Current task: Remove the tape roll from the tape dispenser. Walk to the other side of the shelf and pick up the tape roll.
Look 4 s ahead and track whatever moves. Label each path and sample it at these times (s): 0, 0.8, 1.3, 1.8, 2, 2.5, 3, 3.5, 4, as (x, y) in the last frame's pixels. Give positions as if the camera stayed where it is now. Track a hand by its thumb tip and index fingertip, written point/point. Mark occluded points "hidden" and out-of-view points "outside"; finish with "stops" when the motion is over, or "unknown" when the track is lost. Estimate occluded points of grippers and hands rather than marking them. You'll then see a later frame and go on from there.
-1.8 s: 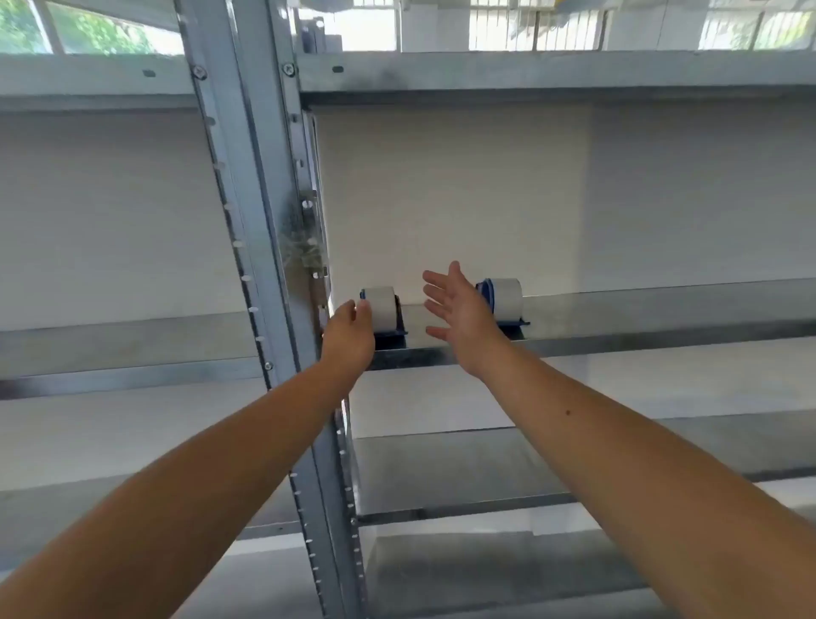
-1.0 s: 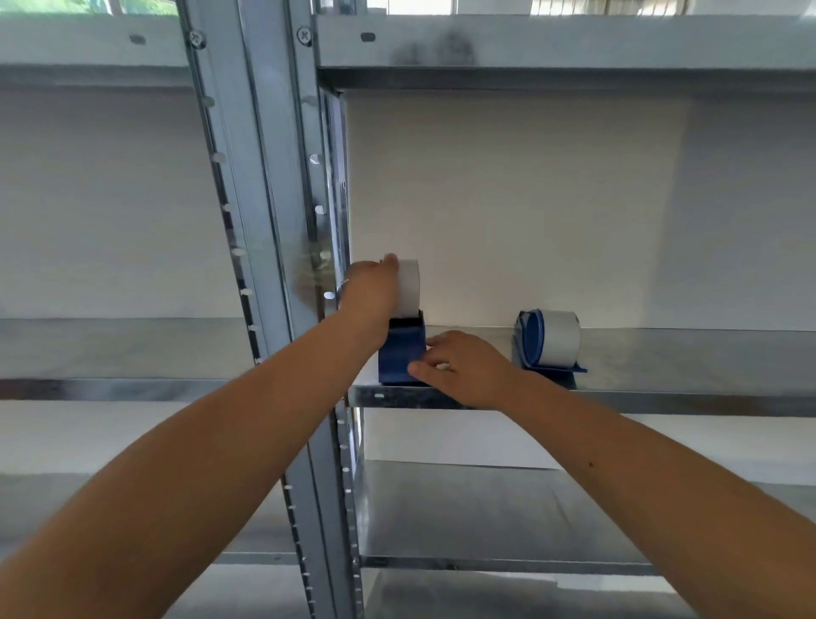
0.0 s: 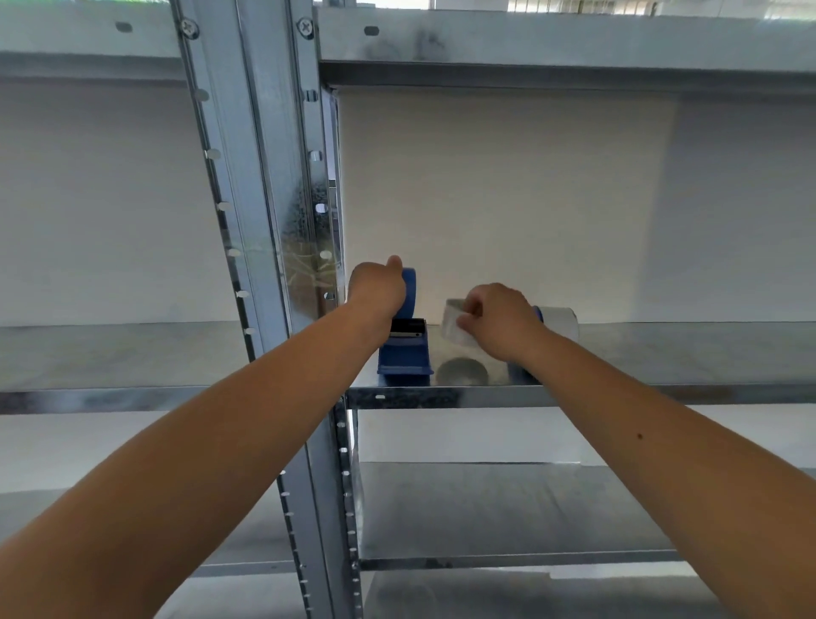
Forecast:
blue tape dispenser: (404, 332) (416, 350) (416, 350) hidden hidden hidden hidden hidden hidden
white tape roll: (460, 322) (461, 348) (461, 348) hidden hidden hidden hidden hidden hidden
left hand: (401, 273)/(368, 268) (437, 235)/(403, 214) (809, 253)/(773, 217) outside unknown
right hand: (460, 317)/(464, 322) (470, 258)/(481, 235) outside unknown

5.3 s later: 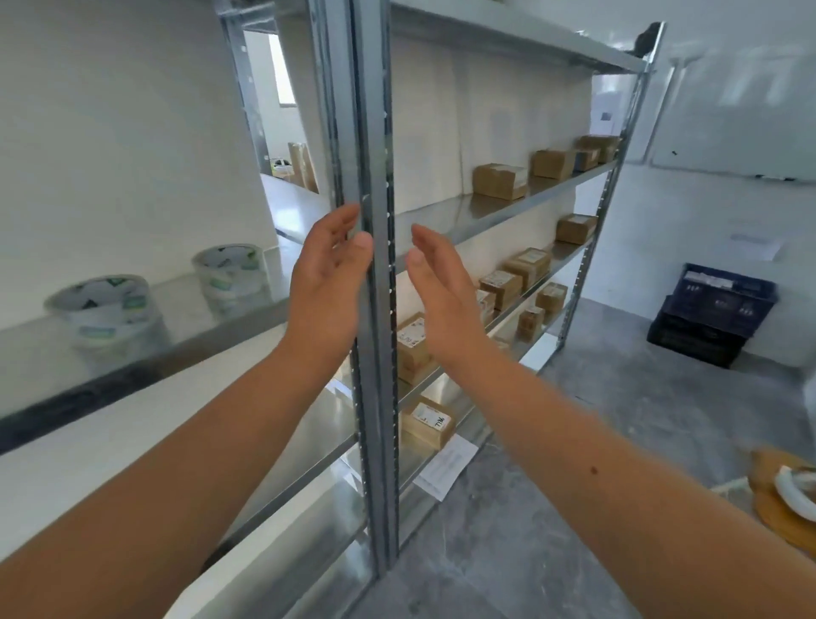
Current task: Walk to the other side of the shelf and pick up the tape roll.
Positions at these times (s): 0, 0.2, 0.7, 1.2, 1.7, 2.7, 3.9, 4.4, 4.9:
clear tape roll with printed logos: (102, 310) (102, 310) (102, 310) (120, 304) (142, 274) (149, 330) hidden hidden hidden
left hand: (362, 233)/(358, 208) (276, 226)/(273, 203) (80, 216)/(85, 213) (131, 292)/(119, 308) (154, 253)/(137, 277) (103, 270)/(140, 299) unknown
right hand: (408, 247)/(409, 224) (330, 223)/(323, 203) (215, 229)/(198, 215) (232, 237)/(208, 227) (237, 231)/(217, 237) (202, 249)/(142, 295) unknown

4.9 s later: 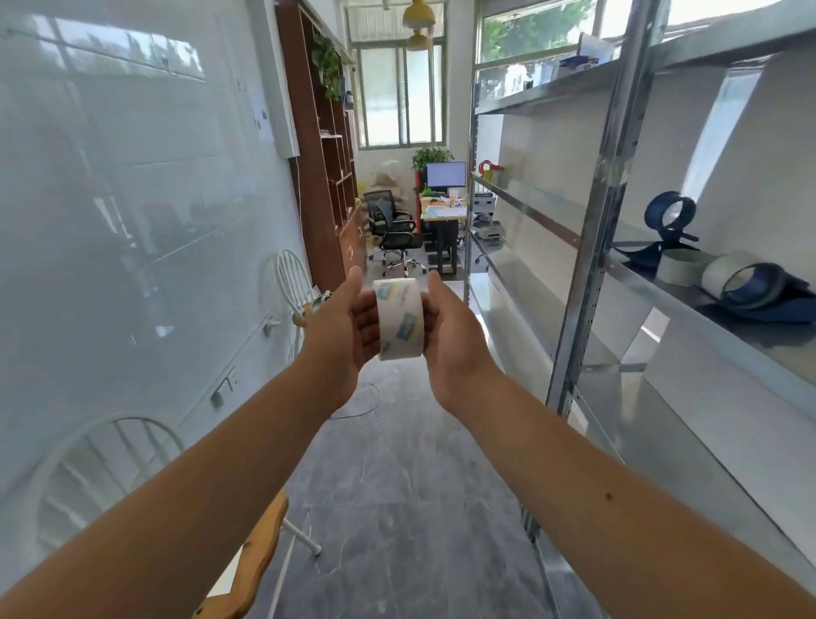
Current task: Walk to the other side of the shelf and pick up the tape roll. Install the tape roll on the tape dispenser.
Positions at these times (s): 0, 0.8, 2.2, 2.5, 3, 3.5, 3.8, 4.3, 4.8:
blue tape dispenser: (663, 236) (663, 236) (663, 236) (663, 236) (663, 236) (655, 245) (642, 243) (637, 214) (646, 169)
clear tape roll with printed logos: (399, 319) (369, 254) (609, 229) (636, 220) (669, 222) (674, 218) (663, 211) (647, 190) (630, 183)
left hand: (356, 273)/(394, 296) (349, 229)/(369, 246) (603, 200)/(619, 216) (629, 190)/(636, 202) (653, 199)/(663, 181) (672, 192)/(661, 202) (662, 188)/(651, 201) (645, 167)/(646, 189) (636, 182)/(628, 180)
right hand: (431, 276)/(390, 299) (389, 229)/(368, 246) (615, 213)/(620, 221) (651, 205)/(651, 212) (685, 200)/(687, 209) (695, 202)/(688, 205) (683, 198)/(675, 203) (654, 191)/(656, 186) (646, 190)/(638, 187)

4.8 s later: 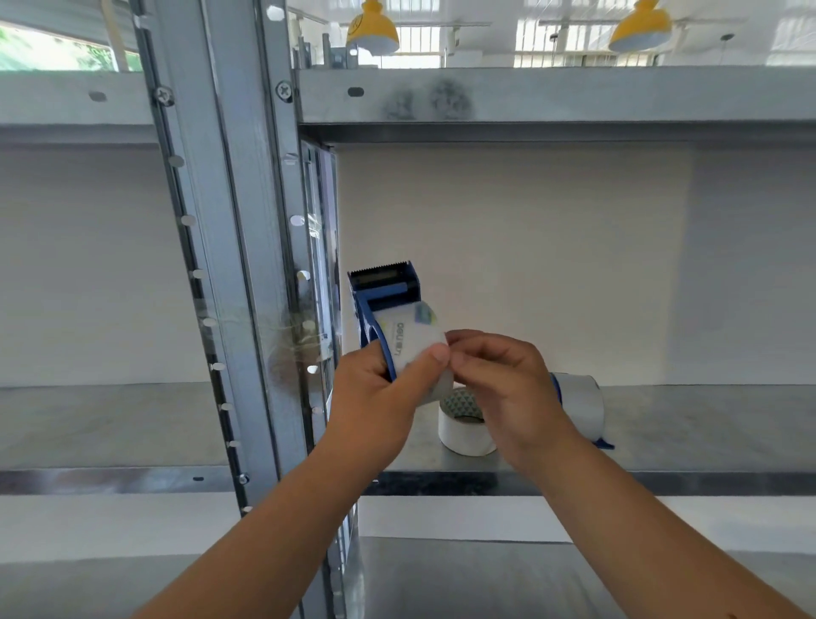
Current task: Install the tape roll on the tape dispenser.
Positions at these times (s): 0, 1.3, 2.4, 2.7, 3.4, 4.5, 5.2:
blue tape dispenser: (386, 313) (436, 341) (440, 353) (440, 346) (441, 343) (446, 359) (439, 359)
clear tape roll with printed logos: (416, 350) (459, 385) (449, 389) (456, 369) (462, 364) (443, 368) (420, 330)
left hand: (436, 347)/(446, 350) (491, 413)/(489, 394) (483, 418)/(471, 398) (493, 393)/(481, 364) (506, 397)/(492, 366) (462, 362)/(476, 337) (432, 308)/(460, 294)
right hand: (452, 354)/(435, 353) (443, 325)/(449, 322) (456, 332)/(445, 333) (462, 306)/(445, 303) (455, 236)/(448, 234) (470, 283)/(458, 278) (463, 326)/(436, 322)

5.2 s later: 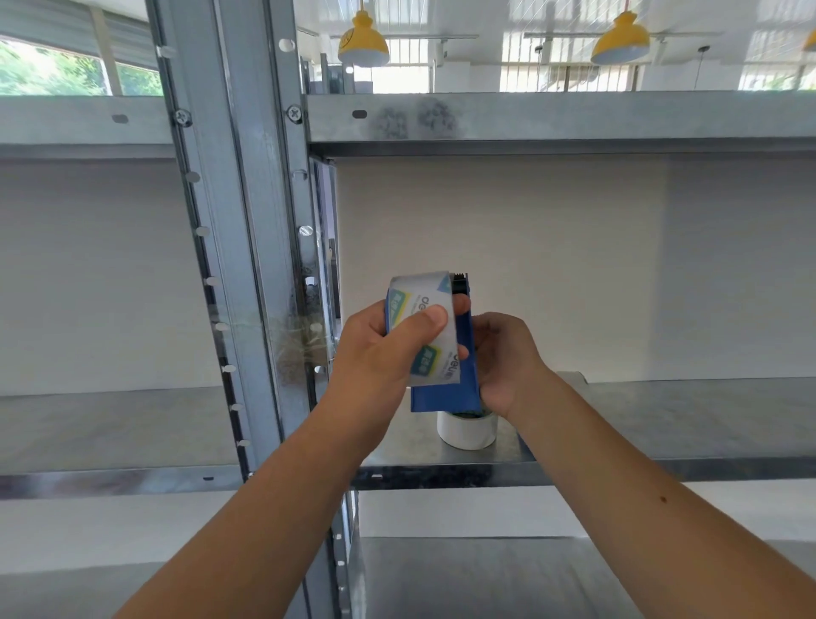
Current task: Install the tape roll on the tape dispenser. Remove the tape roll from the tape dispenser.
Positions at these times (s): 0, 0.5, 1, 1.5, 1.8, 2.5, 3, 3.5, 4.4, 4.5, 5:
blue tape dispenser: (441, 355) (423, 355) (402, 393) (405, 403) (407, 418) stops
clear tape roll with printed logos: (423, 328) (422, 339) (404, 375) (401, 387) (404, 400) (399, 403) stops
blue tape dispenser: (552, 414) (552, 414) (552, 414) (552, 414) (552, 414) (552, 414) (552, 414) (552, 414) (648, 409) (639, 407) (617, 420)
white tape roll: (574, 384) (574, 384) (574, 384) (574, 384) (574, 384) (574, 384) (574, 384) (574, 384) (595, 404) (591, 403) (598, 402)
left hand: (433, 309)/(458, 296) (438, 325)/(444, 325) (408, 327)/(412, 365) (404, 347)/(405, 382) (408, 363)/(410, 397) (406, 384)/(382, 377) (442, 414)/(400, 370) (530, 438)/(504, 383) (563, 416)/(568, 388) (562, 416)/(554, 386) (575, 399)/(566, 418)
right hand: (460, 327)/(434, 324) (447, 338)/(415, 341) (439, 359)/(400, 380) (432, 372)/(406, 395) (439, 384)/(425, 415) (456, 397)/(439, 422) (493, 404)/(470, 424) (568, 416)/(546, 421) (594, 433)/(579, 423) (591, 432)/(577, 436) (602, 428)/(592, 441)

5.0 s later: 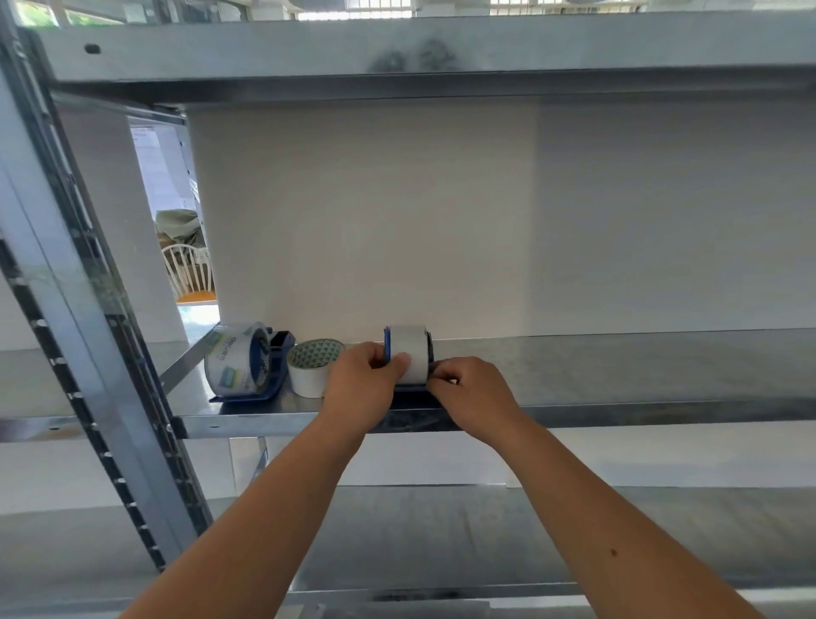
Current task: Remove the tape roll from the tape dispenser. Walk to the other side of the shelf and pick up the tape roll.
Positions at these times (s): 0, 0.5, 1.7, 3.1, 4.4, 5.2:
blue tape dispenser: (409, 369) (407, 354) (412, 349) (414, 349) hidden hidden
white tape roll: (408, 354) (402, 305) (477, 354) (480, 355) hidden hidden
left hand: (403, 352)/(397, 370) (394, 271)/(387, 294) (407, 285)/(400, 303) (615, 295)/(630, 271) unknown
right hand: (434, 380)/(425, 392) (425, 394)/(422, 402) (479, 362)/(474, 345) (815, 334)/(815, 287) unknown

